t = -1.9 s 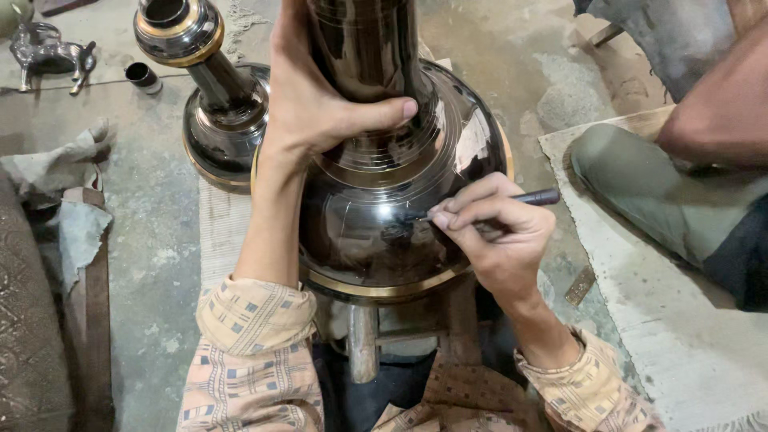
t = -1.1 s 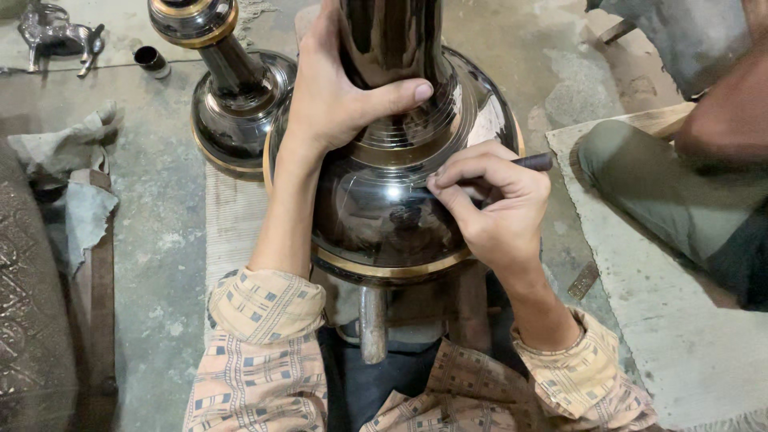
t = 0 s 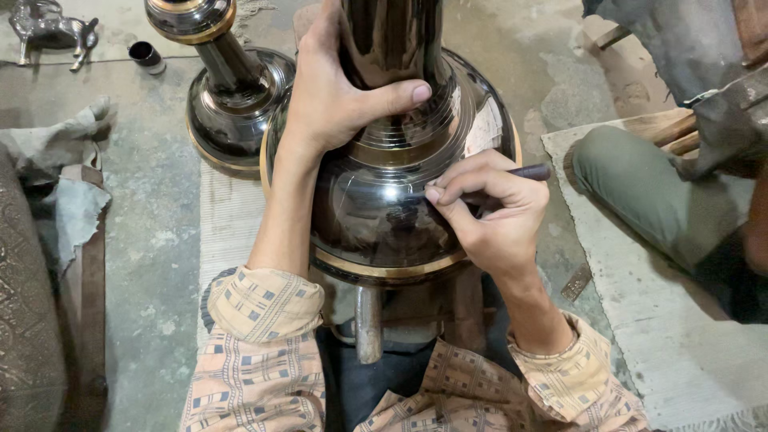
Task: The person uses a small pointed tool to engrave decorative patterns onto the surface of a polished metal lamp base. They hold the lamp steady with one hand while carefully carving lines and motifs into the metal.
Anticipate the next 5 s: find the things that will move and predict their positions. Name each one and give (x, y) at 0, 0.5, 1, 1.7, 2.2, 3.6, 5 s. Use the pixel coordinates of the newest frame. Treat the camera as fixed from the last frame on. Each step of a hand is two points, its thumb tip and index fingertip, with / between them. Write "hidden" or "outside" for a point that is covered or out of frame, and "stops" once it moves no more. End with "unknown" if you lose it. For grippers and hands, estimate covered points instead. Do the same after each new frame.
pointed engraving tool with dark handle: (487, 180) (488, 179) (489, 182) (486, 198) (487, 210) (486, 243) (485, 254)
right hand: (432, 190)/(443, 196) (432, 183)/(442, 190) (434, 190)/(442, 196) (437, 203)/(446, 213) (436, 212)/(447, 224) (439, 242)/(453, 259) (440, 252)/(450, 266)

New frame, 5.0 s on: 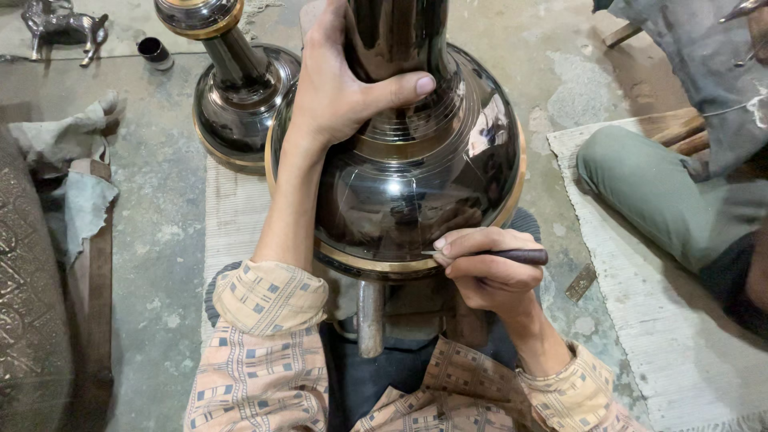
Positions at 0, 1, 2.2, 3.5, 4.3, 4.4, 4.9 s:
large black metal lamp base with gold bands: (396, 142) (395, 150) (389, 146) (389, 146) (360, 138) (342, 134) (326, 252)
pointed engraving tool with dark handle: (487, 254) (494, 226) (557, 303) hidden hidden hidden hidden
dark metal divider compass: hidden hidden hidden (548, 330) (481, 267) (485, 242) (547, 213)
left hand: (427, 89)/outside (429, 91)/outside (331, 373)/(312, 348) (418, 93)/(322, 41) outside outside (200, 416)/(82, 336)
right hand: (443, 252)/(452, 266) (445, 224)/(459, 239) (545, 318)/(543, 308) (504, 340)/(519, 307) (448, 268)/(476, 268) (448, 242)/(478, 242) (521, 203)/(492, 211)

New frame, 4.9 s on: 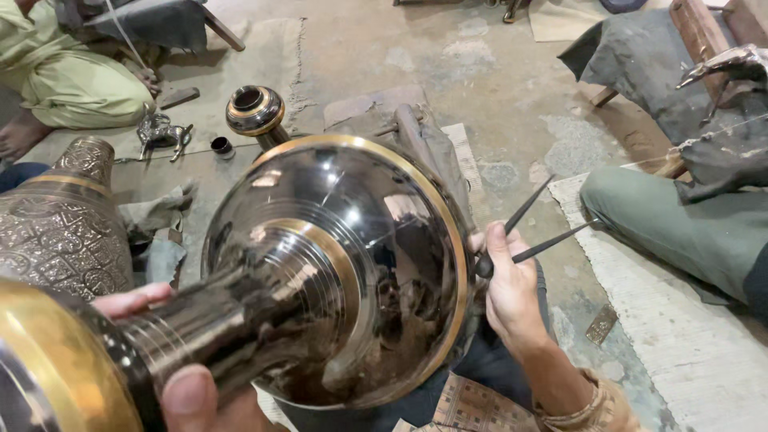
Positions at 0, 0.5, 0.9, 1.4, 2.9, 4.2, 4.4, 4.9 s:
large black metal lamp base with gold bands: (330, 276) (371, 311) (385, 286) (392, 291) (403, 280) (411, 289) stops
dark metal divider compass: (518, 238) (460, 199) (443, 175) (458, 210) (481, 246) (447, 236) (443, 237) (440, 235)
left hand: (211, 359)/(146, 300) (331, 417)/outside outside (414, 431)/(389, 416) (397, 347)/(390, 296) (439, 291)/(427, 254) stops
right hand: (494, 230)/(473, 239) (428, 205)/(441, 211) (406, 184)/(426, 188) (430, 197)/(448, 204) (476, 249)/(475, 256) (451, 258)/(441, 217) (450, 259)/(438, 216) (445, 256)/(423, 215)

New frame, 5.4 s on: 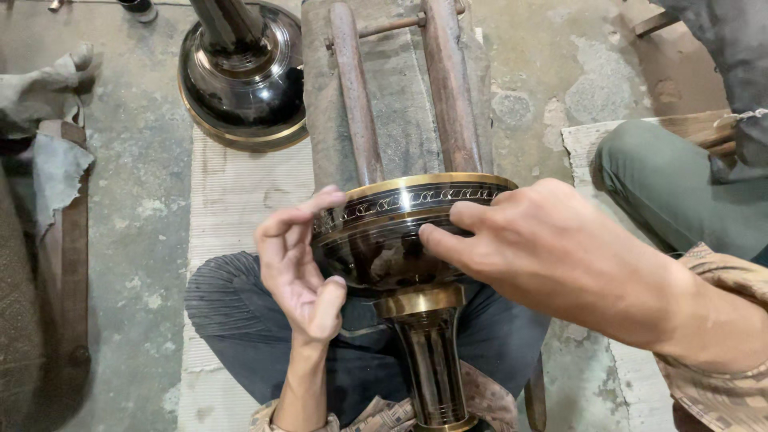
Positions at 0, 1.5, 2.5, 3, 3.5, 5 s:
large black metal lamp base with gold bands: (408, 258) (400, 258) (386, 262) (402, 261) (398, 260) (412, 257)
left hand: (334, 278)/(307, 215) (356, 279)/(307, 211) (359, 278)/(309, 214) (362, 274)/(322, 216) (363, 274)/(316, 207) (426, 286)/(422, 233)
right hand: (480, 256)/(435, 222) (458, 262)/(448, 243) (433, 256)/(429, 251) (473, 261)/(438, 228) (437, 289)/(434, 284) (473, 235)/(475, 226)

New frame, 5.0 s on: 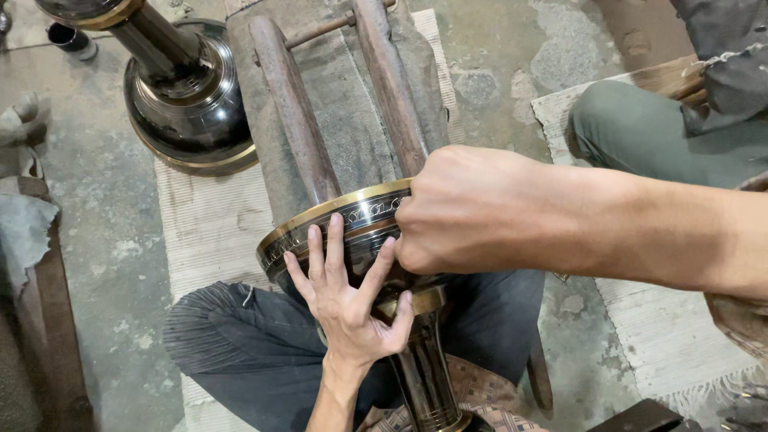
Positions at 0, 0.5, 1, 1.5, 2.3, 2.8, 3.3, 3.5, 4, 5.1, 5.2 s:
dark metal divider compass: hidden hidden hidden (517, 143) (519, 211) (498, 245) (498, 247) (497, 247) (451, 240) (440, 261) (439, 258)
left hand: (409, 294)/(395, 241) (408, 292)/(393, 244) (405, 292)/(377, 243) (397, 307)/(326, 271) (423, 299)/(378, 264) (447, 285)/(447, 241) (448, 284)/(448, 241) (448, 285)/(448, 240) (428, 292)/(398, 263) (412, 291)/(361, 268) (412, 291)/(361, 268)
right hand: (443, 241)/(443, 232) (442, 244)/(446, 233) (429, 244)/(441, 234) (496, 171)/(502, 154) (496, 221)/(496, 199) (505, 271)/(500, 223) (507, 271)/(495, 228) (506, 271)/(494, 228) (501, 264)/(461, 225) (466, 297)/(436, 263) (464, 299)/(432, 261)

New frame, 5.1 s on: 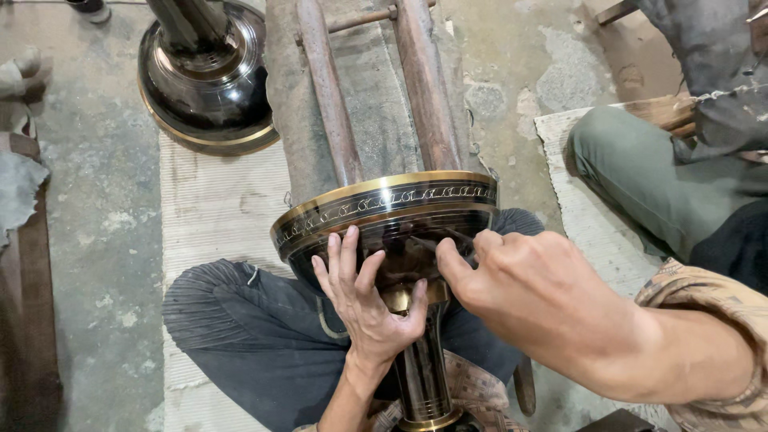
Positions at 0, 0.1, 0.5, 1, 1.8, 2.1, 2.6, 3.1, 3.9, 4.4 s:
dark metal divider compass: (462, 246) (461, 244) (460, 244) (476, 253) (484, 255) (483, 255) (481, 254) (481, 242) (465, 245) (455, 243)
left hand: (420, 281)/(378, 251) (420, 281)/(378, 251) (421, 281)/(377, 251) (421, 281)/(378, 249) (419, 284)/(380, 251) (441, 278)/(392, 239) (450, 275)/(391, 231) (438, 278)/(368, 237) (431, 281)/(350, 239) (426, 275)/(344, 237)
right hand: (484, 281)/(458, 248) (482, 283)/(454, 246) (475, 286)/(444, 240) (511, 294)/(475, 257) (516, 287)/(503, 260) (519, 291)/(497, 260) (522, 286)/(482, 253) (509, 271)/(478, 239) (477, 271)/(485, 260) (480, 275)/(475, 264)

